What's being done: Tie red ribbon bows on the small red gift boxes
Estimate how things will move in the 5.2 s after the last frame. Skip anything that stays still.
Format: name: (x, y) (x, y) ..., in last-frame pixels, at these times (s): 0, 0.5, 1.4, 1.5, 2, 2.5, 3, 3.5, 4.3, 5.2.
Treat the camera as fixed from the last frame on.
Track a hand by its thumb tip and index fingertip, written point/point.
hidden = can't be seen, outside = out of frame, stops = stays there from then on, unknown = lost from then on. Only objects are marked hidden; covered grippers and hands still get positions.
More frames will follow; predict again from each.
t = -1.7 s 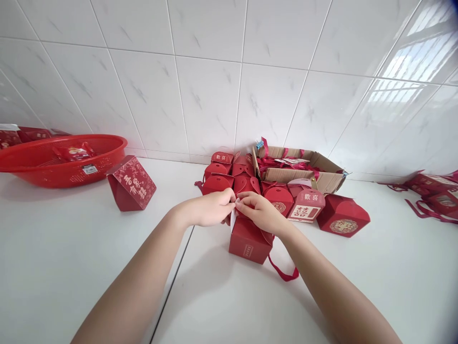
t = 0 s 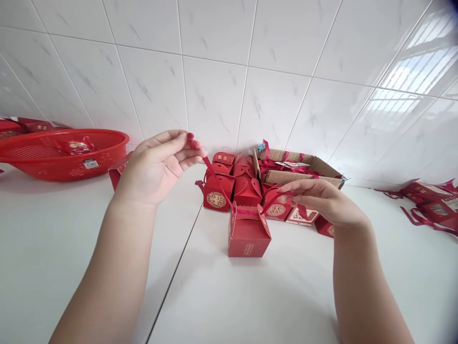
small red gift box with petal flaps: (249, 233) (251, 235) (252, 230) (256, 230) (261, 229) (267, 252) (255, 257) (252, 241) stops
red satin ribbon: (245, 211) (250, 212) (253, 208) (256, 208) (261, 210) (264, 230) (258, 235) (254, 221) (252, 221) (264, 179)
left hand: (188, 135)/(191, 137) (205, 139)/(202, 139) (255, 125)/(244, 122) (257, 126)/(248, 120) (254, 124)/(244, 111) (263, 124)/(253, 126) (259, 123)/(252, 121) (263, 128)/(254, 129) (255, 128)/(249, 122) (278, 157)/(273, 157)
right hand: (293, 198)/(281, 192) (288, 188)/(286, 179) (310, 150)/(305, 165) (308, 147)/(307, 157) (314, 139)/(308, 148) (322, 145)/(321, 157) (315, 148)/(317, 168) (299, 150)/(298, 159) (300, 149)/(299, 156) (282, 153)/(263, 176)

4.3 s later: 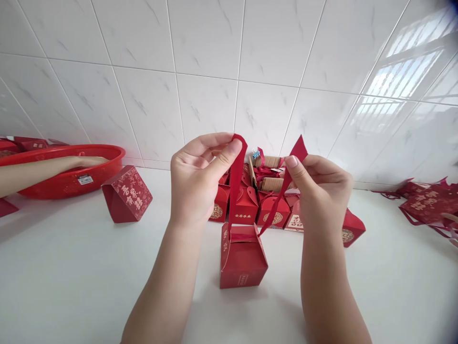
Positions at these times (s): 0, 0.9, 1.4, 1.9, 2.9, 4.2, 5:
red satin ribbon: (243, 236) (255, 191) (261, 197) (256, 182) (252, 191) (248, 244) (250, 226)
left hand: (241, 143)/(235, 138) (267, 169)/(263, 168) (270, 183)/(268, 181) (254, 174)/(254, 166) (219, 185)/(216, 192) (211, 239)/(208, 225) (243, 226)/(243, 230)
right hand: (288, 160)/(288, 167) (270, 165)/(253, 188) (273, 161)/(263, 167) (270, 171)/(262, 169) (300, 178)/(295, 186) (273, 232)/(273, 229) (258, 229)/(254, 226)

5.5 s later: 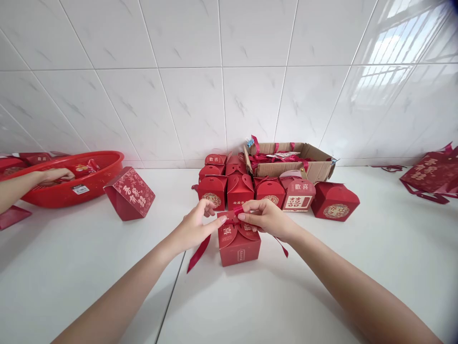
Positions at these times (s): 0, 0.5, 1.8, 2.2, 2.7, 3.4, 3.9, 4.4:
small red gift box with petal flaps: (239, 242) (238, 248) (234, 254) (235, 254) (234, 250) (225, 255) stops
red satin ribbon: (233, 217) (235, 223) (230, 225) (230, 222) (235, 228) (226, 230) (226, 229) (226, 233)
left hand: (226, 219)/(217, 213) (238, 207)/(231, 222) (227, 224)/(225, 224) (225, 227)/(226, 225) (226, 223)/(224, 217) (220, 230)/(227, 233) (219, 231)/(226, 232) (219, 233)/(227, 233)
right hand: (236, 217)/(240, 222) (236, 229)/(236, 237) (233, 225)/(230, 226) (236, 227)/(230, 230) (232, 222)/(233, 234) (235, 241)/(232, 231) (243, 223)/(237, 220) (237, 232)/(222, 221)

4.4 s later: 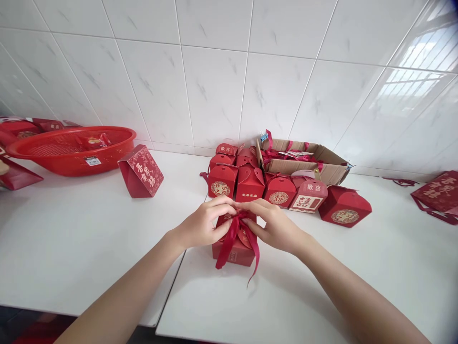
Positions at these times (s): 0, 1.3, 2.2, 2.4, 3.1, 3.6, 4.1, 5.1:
red satin ribbon: (237, 221) (237, 230) (237, 228) (237, 228) (233, 231) (233, 227) (229, 232) (236, 227)
left hand: (229, 219)/(238, 220) (223, 215)/(226, 217) (236, 212)/(240, 221) (238, 216)/(231, 227) (237, 215)/(228, 225) (234, 218)/(223, 224) (235, 214)/(226, 223) (236, 215)/(236, 215)
right hand: (247, 220)/(234, 209) (252, 225)/(232, 236) (252, 226)/(234, 237) (252, 227)/(232, 238) (257, 228)/(232, 225) (263, 230)/(236, 221) (259, 237)/(233, 237) (261, 220)/(241, 207)

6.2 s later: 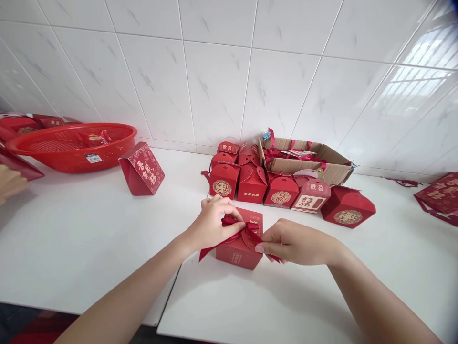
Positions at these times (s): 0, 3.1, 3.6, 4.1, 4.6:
left hand: (245, 223)/(240, 226) (238, 204)/(232, 211) stops

